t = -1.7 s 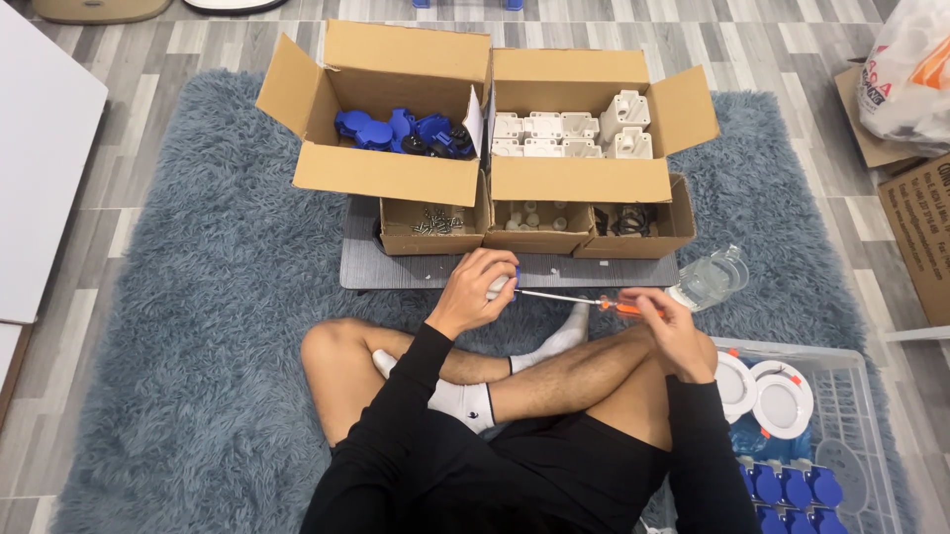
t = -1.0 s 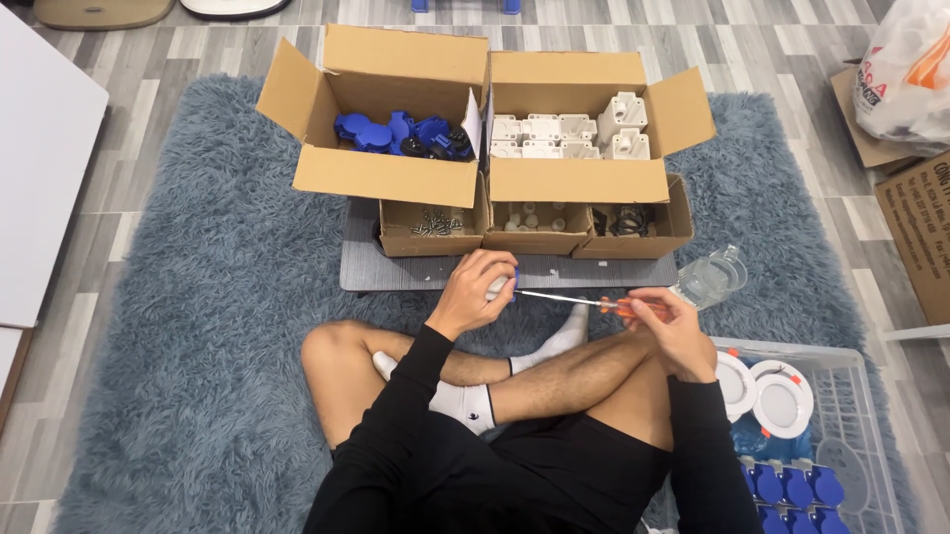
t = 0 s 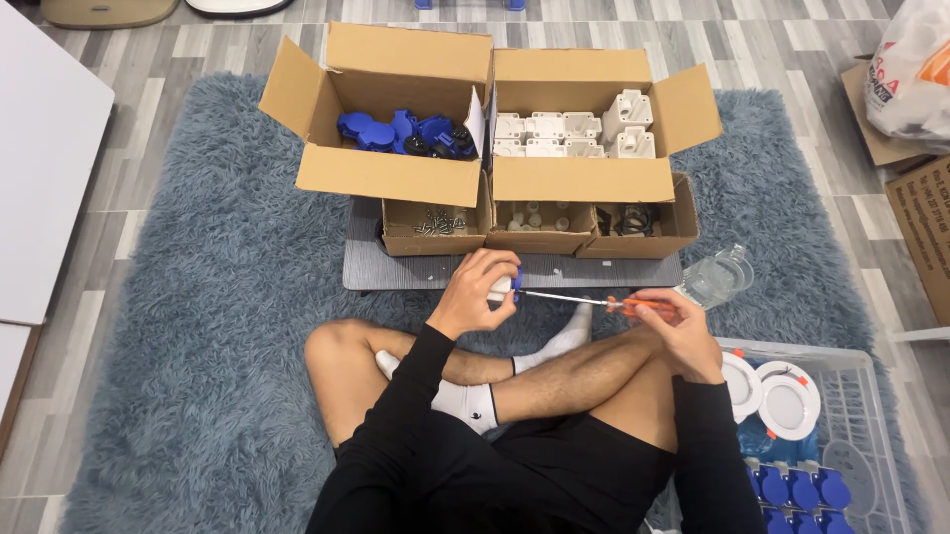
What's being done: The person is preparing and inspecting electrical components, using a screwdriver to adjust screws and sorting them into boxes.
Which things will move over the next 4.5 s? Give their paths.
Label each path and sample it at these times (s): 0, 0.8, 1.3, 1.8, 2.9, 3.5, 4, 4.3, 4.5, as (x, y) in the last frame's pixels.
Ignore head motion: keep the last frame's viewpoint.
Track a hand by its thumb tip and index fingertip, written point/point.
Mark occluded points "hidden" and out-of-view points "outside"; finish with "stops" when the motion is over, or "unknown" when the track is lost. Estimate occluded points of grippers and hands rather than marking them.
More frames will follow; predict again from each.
orange-handled screwdriver: (600, 303) (598, 304) (599, 305) (609, 305) (632, 309) (616, 312) (608, 305) stops
left hand: (514, 293)/(516, 279) (511, 296)/(516, 279) (513, 295)/(516, 279) (521, 285)/(527, 279) (487, 265)/(485, 255) (520, 298)/(523, 258) (521, 296)/(518, 280) stops
right hand: (634, 309)/(634, 292) (641, 298)/(633, 290) (642, 303)/(634, 294) (652, 311)/(649, 300) (671, 326)/(669, 312) (669, 316)/(662, 305) (666, 306)/(662, 299) stops

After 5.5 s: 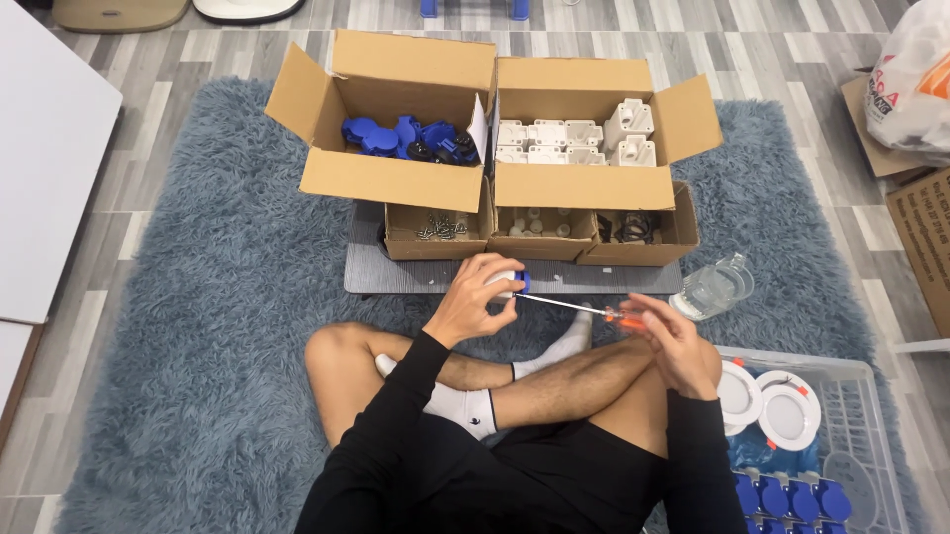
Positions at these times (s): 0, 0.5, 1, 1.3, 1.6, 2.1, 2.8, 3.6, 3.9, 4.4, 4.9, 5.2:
orange-handled screwdriver: (598, 311) (597, 311) (598, 309) (601, 312) (602, 312) (604, 314) (615, 327) (602, 342) (608, 335) (609, 323) stops
left hand: (514, 298)/(520, 290) (511, 300)/(523, 288) (512, 299)/(524, 289) (513, 298)/(524, 288) (514, 298)/(524, 287) (517, 297)/(524, 287) (526, 294)/(532, 292) (510, 288)/(506, 267) (516, 298)/(516, 258) (522, 312)/(522, 289) stops
right hand: (644, 313)/(632, 294) (626, 323)/(623, 304) (628, 317)/(627, 297) (640, 312)/(631, 305) (638, 320)/(633, 310) (644, 317)/(633, 311) (658, 333)/(645, 326) (645, 352)/(634, 340) (653, 356)/(646, 336) (672, 336)/(662, 324) (667, 331)/(658, 323) (666, 324)/(654, 317)

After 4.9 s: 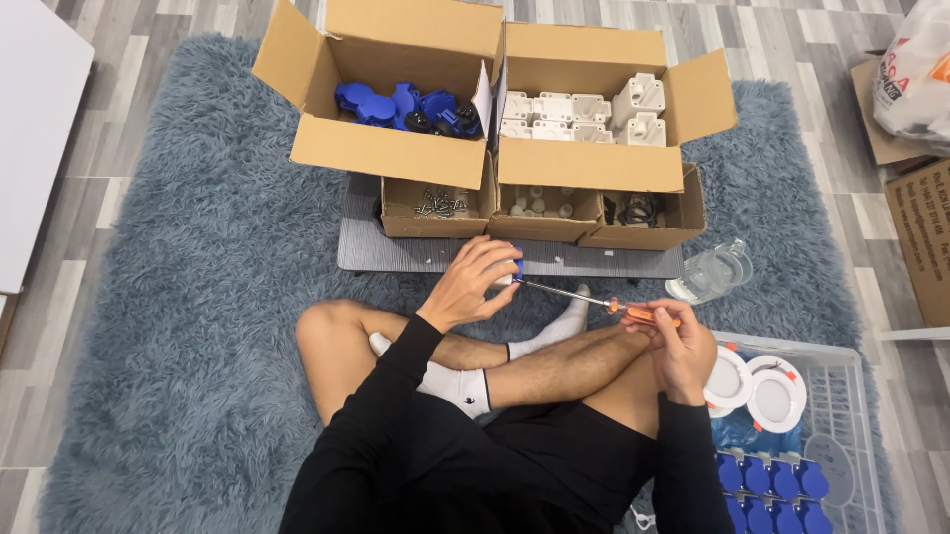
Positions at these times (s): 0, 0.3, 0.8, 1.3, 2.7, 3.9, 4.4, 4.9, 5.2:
orange-handled screwdriver: (601, 303) (601, 299) (600, 297) (597, 300) (597, 303) (608, 304) (604, 317) (546, 340) (545, 341)
left hand: (518, 282)/(518, 270) (517, 283)/(519, 270) (516, 281)/(520, 273) (511, 283)/(519, 274) (512, 283)/(517, 275) (520, 272)/(530, 269) (494, 248)/(497, 244) (439, 207)/(434, 211) (508, 273)/(507, 250)
right hand: (663, 310)/(654, 302) (663, 303)/(651, 296) (639, 309)/(638, 294) (635, 307)/(633, 296) (634, 305)/(623, 301) (645, 320)/(642, 307) (640, 333)/(636, 320) (563, 353)/(561, 339) (563, 354)/(561, 339)

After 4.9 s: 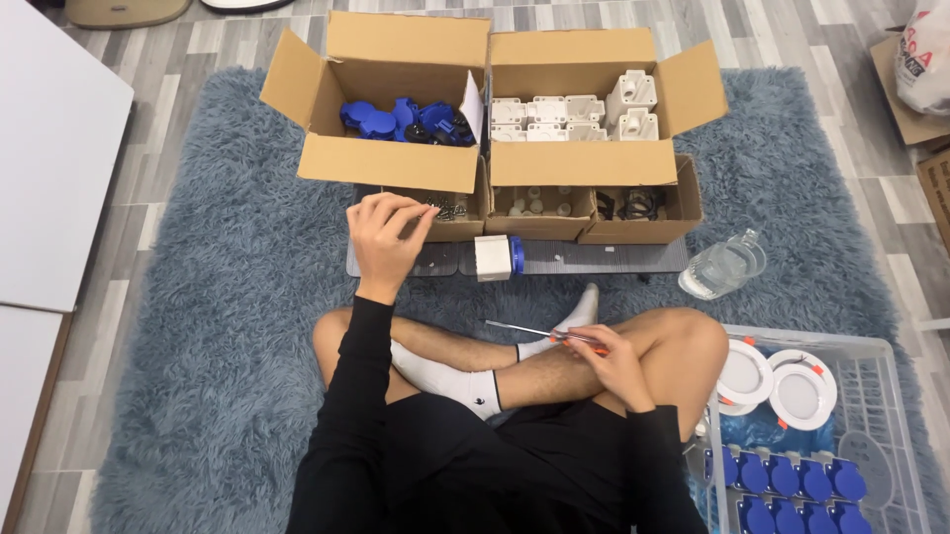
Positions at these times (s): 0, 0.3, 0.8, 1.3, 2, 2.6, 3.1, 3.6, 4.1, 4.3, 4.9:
orange-handled screwdriver: (549, 334) (548, 334) (564, 344) (574, 361) (547, 355) (527, 349) (525, 329) (526, 343) (507, 327) (511, 328) (512, 336)
blue lidded socket with black back: (517, 255) (520, 259) (517, 259) (514, 262) (507, 251) (509, 251) (495, 261) (479, 341) (477, 354) (484, 353) (480, 344)
left hand: (432, 206)/(427, 210) (503, 267)/(500, 244) (510, 276)/(514, 244) (508, 281)/(512, 247) (513, 275)/(488, 248) (516, 271)/(521, 235) (512, 278)/(499, 254) (498, 356)/(469, 328) (485, 382)/(477, 336) (488, 383)/(480, 338) (504, 360)/(492, 326)
right hand: (567, 345)/(565, 332) (566, 346)/(564, 332) (593, 360)/(588, 344) (595, 381)/(592, 365) (566, 380)/(563, 366) (536, 378)/(534, 362) (534, 355)/(531, 340) (513, 359)/(508, 336) (491, 342)/(483, 324) (499, 343)/(488, 327) (614, 294)/(611, 287)

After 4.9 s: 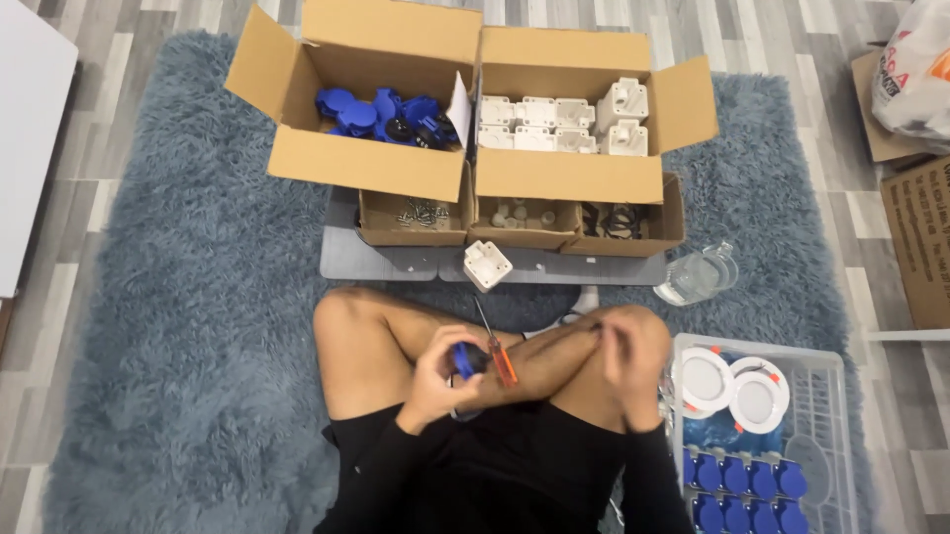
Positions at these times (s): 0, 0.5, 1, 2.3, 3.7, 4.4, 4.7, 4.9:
orange-handled screwdriver: (494, 346) (494, 346) (494, 346) (527, 378) (529, 382) (526, 394) (519, 401) (515, 392)
blue lidded socket with black back: (466, 360) (463, 357) (450, 343) (420, 339) (436, 355) (436, 353) (427, 352) (426, 348)
left hand: (489, 377)/(478, 341) (450, 356)/(472, 329) (433, 337)/(456, 322) (426, 331)/(423, 322) (450, 344)/(452, 344) (456, 348)/(456, 349) (451, 344)/(450, 345) (448, 340)/(447, 345)
right hand: (603, 320)/(601, 313) (645, 227)/(637, 221) (588, 306)/(581, 283) (550, 402)/(544, 377) (553, 405)/(545, 383) (547, 415)/(543, 390) (543, 414)/(526, 409) (534, 413)/(532, 383)

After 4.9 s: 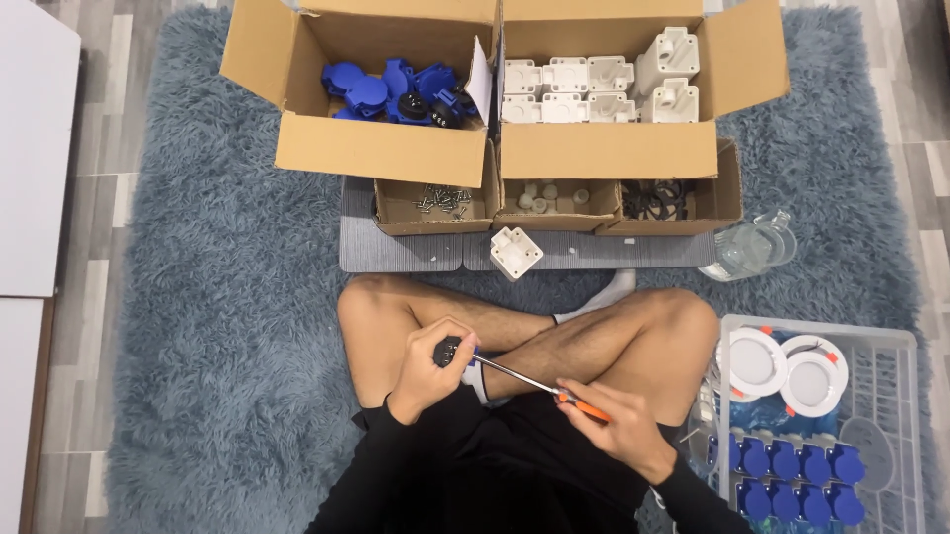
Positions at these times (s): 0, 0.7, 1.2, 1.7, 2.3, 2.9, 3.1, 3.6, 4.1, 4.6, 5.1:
right hand: (566, 409)/(562, 379) (560, 409)/(545, 399) (554, 414)/(550, 382) (558, 416)/(556, 385) (567, 418)/(563, 389) (560, 404)/(563, 376) (559, 411)/(538, 421) (556, 407)/(536, 420) (557, 407)/(538, 422) (555, 414)/(553, 387) (563, 418)/(562, 392)

